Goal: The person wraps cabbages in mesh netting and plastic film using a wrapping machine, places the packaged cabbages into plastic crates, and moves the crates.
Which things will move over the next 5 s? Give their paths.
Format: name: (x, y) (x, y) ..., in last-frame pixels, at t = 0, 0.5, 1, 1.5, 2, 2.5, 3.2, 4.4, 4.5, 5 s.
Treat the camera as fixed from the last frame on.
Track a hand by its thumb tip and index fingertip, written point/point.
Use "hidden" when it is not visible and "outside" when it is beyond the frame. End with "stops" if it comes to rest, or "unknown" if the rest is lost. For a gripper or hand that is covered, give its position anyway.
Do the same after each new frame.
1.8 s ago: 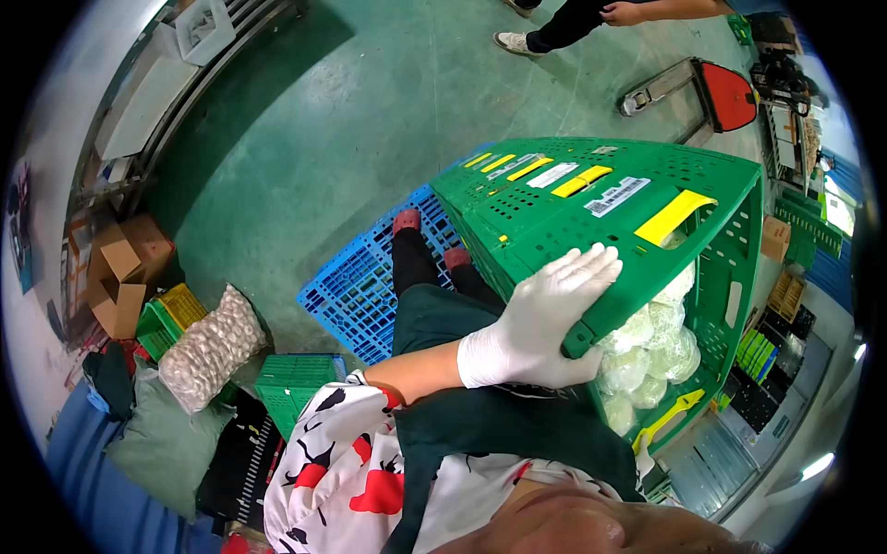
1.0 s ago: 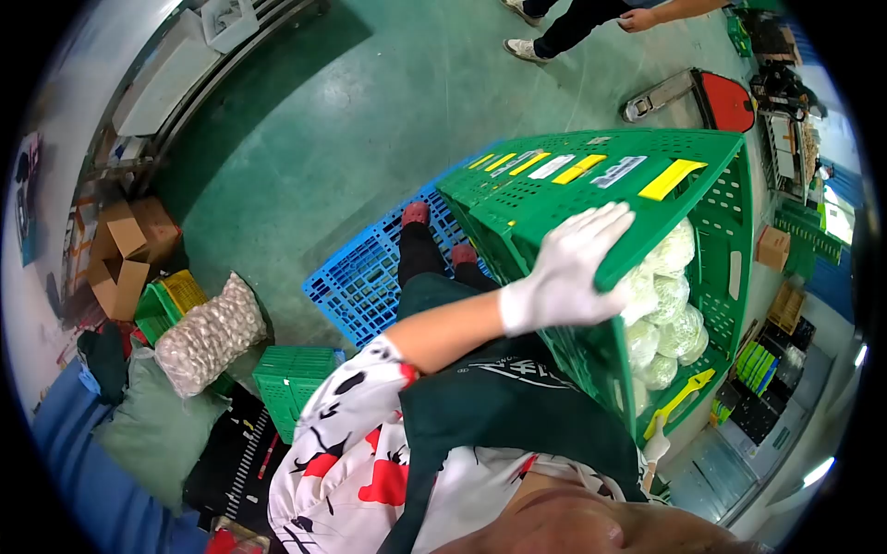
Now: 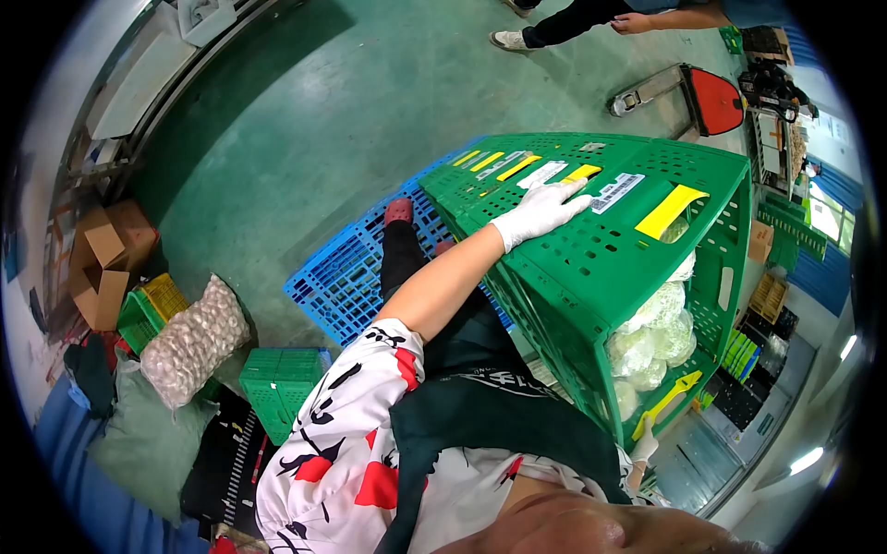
green crate of wrapped cabbages: (644, 294) (647, 292) (650, 289) (624, 292) (640, 310) (651, 319) (645, 316) (645, 314) (644, 316) (644, 333)
left hand: (587, 201)/(584, 182) (581, 211)/(578, 184) (585, 200)/(582, 180) (578, 185)/(573, 175) (572, 240)/(526, 175) (636, 332)/(618, 292) (644, 334)/(626, 293) (647, 327)/(628, 284) (644, 333)/(625, 290) (514, 318)/(493, 299)
right hand: (648, 416)/(640, 426) (652, 415)/(645, 422) (648, 415)/(639, 422) (647, 412)/(641, 415) (652, 428)/(664, 413) (651, 423)/(667, 409) (647, 417)/(666, 398) (648, 416)/(665, 396) (646, 419)/(665, 397) (514, 433)/(505, 429)

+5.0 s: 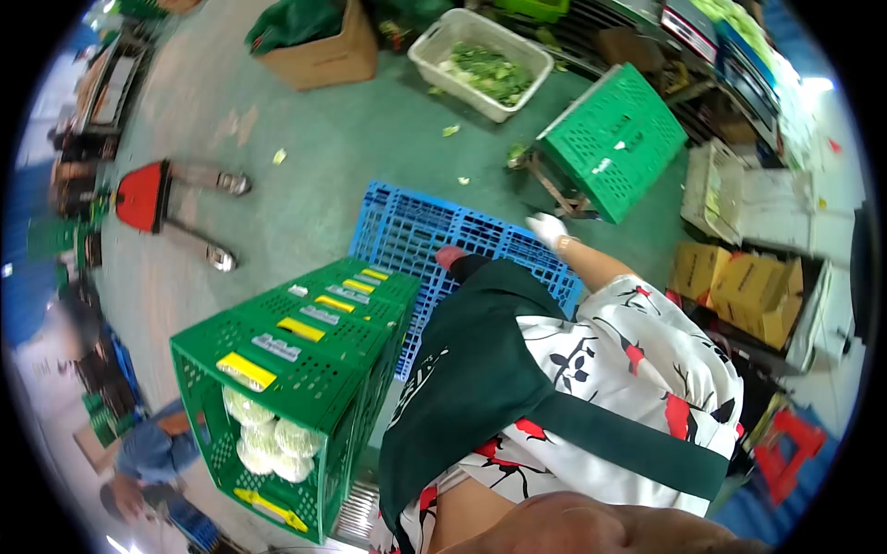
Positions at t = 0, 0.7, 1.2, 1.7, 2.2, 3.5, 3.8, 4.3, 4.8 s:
green folding crate: (613, 141) (613, 141) (613, 141) (613, 141) (613, 141) (614, 111) (616, 107) (618, 99) (606, 102)
left hand: (364, 450)/(371, 447) (477, 358)/(481, 365) (609, 226)/(603, 229) (655, 169)/(650, 174) (625, 161)/(614, 178) (637, 184)/(633, 194) (637, 178)/(631, 188) (634, 96)/(623, 102) (657, 128)/(645, 118)
right hand: (527, 219)/(532, 222) (617, 355)/(614, 361) (686, 273)/(681, 274) (711, 238)/(706, 241) (710, 152)/(707, 159) (638, 103)/(624, 89) (629, 83)/(620, 74) (614, 53)/(606, 41) (627, 91)/(620, 77)

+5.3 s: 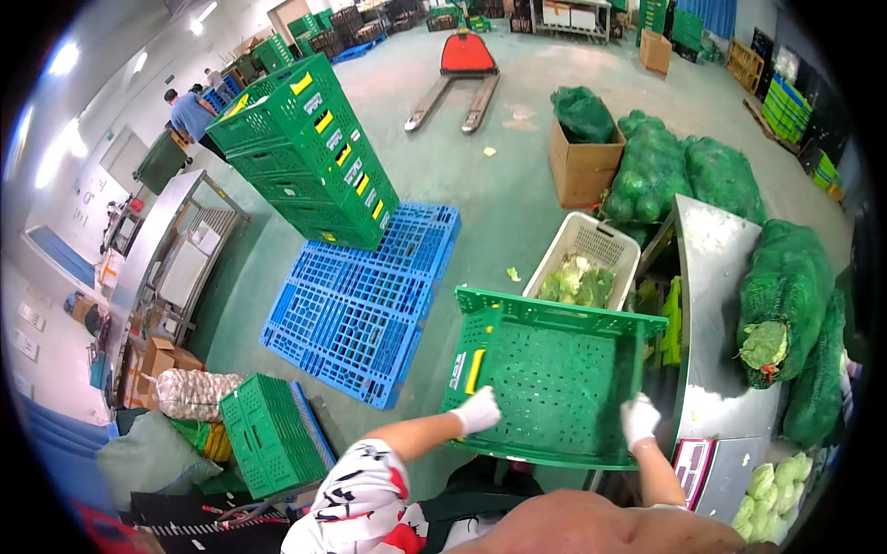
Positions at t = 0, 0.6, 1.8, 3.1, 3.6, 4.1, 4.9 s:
green folding crate: (552, 381) (558, 391) (621, 440) stops
left hand: (487, 418)/(482, 419) (542, 484)/(554, 457) outside unknown
right hand: (628, 401)/(636, 403) (594, 480)/(603, 475) unknown

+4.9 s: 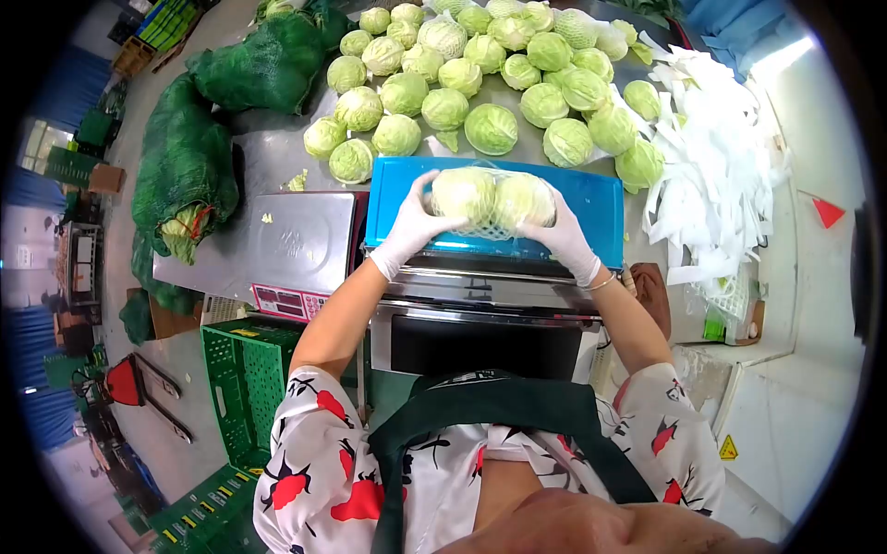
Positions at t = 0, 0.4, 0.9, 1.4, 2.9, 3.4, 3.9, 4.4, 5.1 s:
pair of cabbages in white netting: (492, 201) (488, 371) (480, 355) (482, 386) (265, 359) (271, 354) stops
cabbage in white netting: (510, 30) (510, 30) (510, 30) (510, 30) (510, 30) (473, 77) (492, 75) (510, 194) (488, 207)
clear plastic film: (488, 247) (485, 336) (479, 289) stops
left hand: (466, 218)/(440, 175) (441, 362)/(452, 356) (419, 382)/(424, 358) (424, 392)/(433, 392) (261, 355)/(265, 354) (234, 324)/(228, 320) (277, 239)/(279, 226) (505, 220)/(477, 166) (410, 287)/(409, 259)
right hand: (519, 225)/(536, 181) (526, 373)/(524, 366) (536, 389)/(537, 369) (530, 409)/(533, 407) (379, 335)/(382, 307) (477, 93)/(517, 58) (484, 74)/(501, 60) (529, 214)/(517, 151) (554, 292)/(554, 281)

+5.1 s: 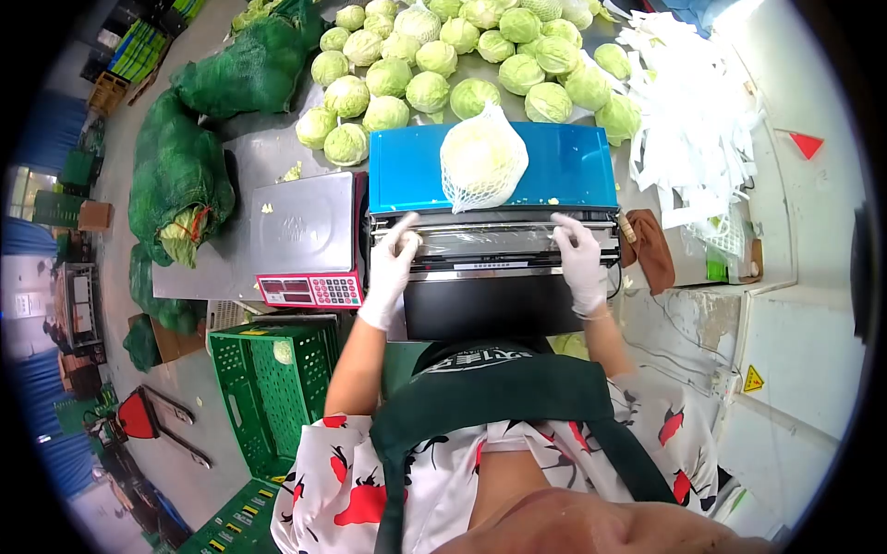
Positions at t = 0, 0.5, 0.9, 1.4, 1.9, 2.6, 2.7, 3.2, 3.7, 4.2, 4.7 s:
cabbage in white netting: (484, 158) (460, 164) (482, 188) (494, 319) (479, 317) (494, 367) (500, 368) (301, 369) (282, 396) (274, 442) (274, 442)
clear plastic film: (485, 242) (474, 199) (482, 232) (494, 289) (490, 316) (482, 241) stops
left hand: (419, 243)/(415, 217) (445, 200)/(423, 116) (461, 190)/(450, 172) (478, 296)/(487, 316) (410, 313)/(412, 296) (444, 316)/(449, 299) (430, 321)/(436, 284) (264, 372)/(273, 350) (254, 386)/(265, 386) (258, 367)/(255, 370) (247, 348)/(247, 347)
right hand: (558, 231)/(556, 221) (505, 195)/(495, 117) (499, 195)/(490, 186) (526, 299)/(505, 323) (578, 307)/(572, 318) (464, 350)/(454, 332) (458, 337)/(453, 311) (446, 258)/(445, 226) (431, 40)/(450, 30) (394, 28)/(425, 18) (399, 8)/(416, 13)

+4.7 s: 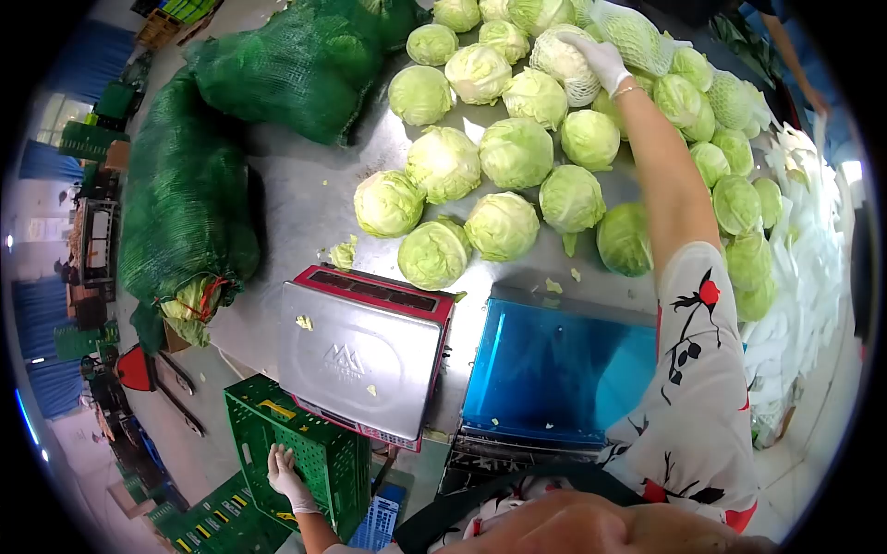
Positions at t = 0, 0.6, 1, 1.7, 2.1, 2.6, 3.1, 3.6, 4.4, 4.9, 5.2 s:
cabbage in white netting: (565, 61) (689, 362) (667, 484) (644, 537) (633, 423) (581, 539) (558, 512) (544, 502) (459, 517) (300, 485) (300, 485)
clear plastic film: (577, 451) (577, 451) (577, 451) (585, 553) (608, 442) (577, 510) (579, 457) stops
left hand: (275, 453)/(273, 444) (564, 433)/(551, 366) (614, 462)/(617, 416) outside (601, 468)/(614, 379) outside/(571, 528) (524, 543)/(527, 512) (506, 518)/(505, 518) (453, 524)/(473, 506) (275, 487)/(274, 477) (388, 466)/(364, 443)
right hand: (559, 34)/(571, 45) (723, 326)/(696, 285) (664, 448)/(713, 393) outside (635, 464)/(678, 385) (613, 534)/(597, 512) (592, 534)/(593, 524) (567, 513)/(566, 507) (559, 526)/(552, 516) (625, 464)/(614, 455) (587, 413)/(589, 382)

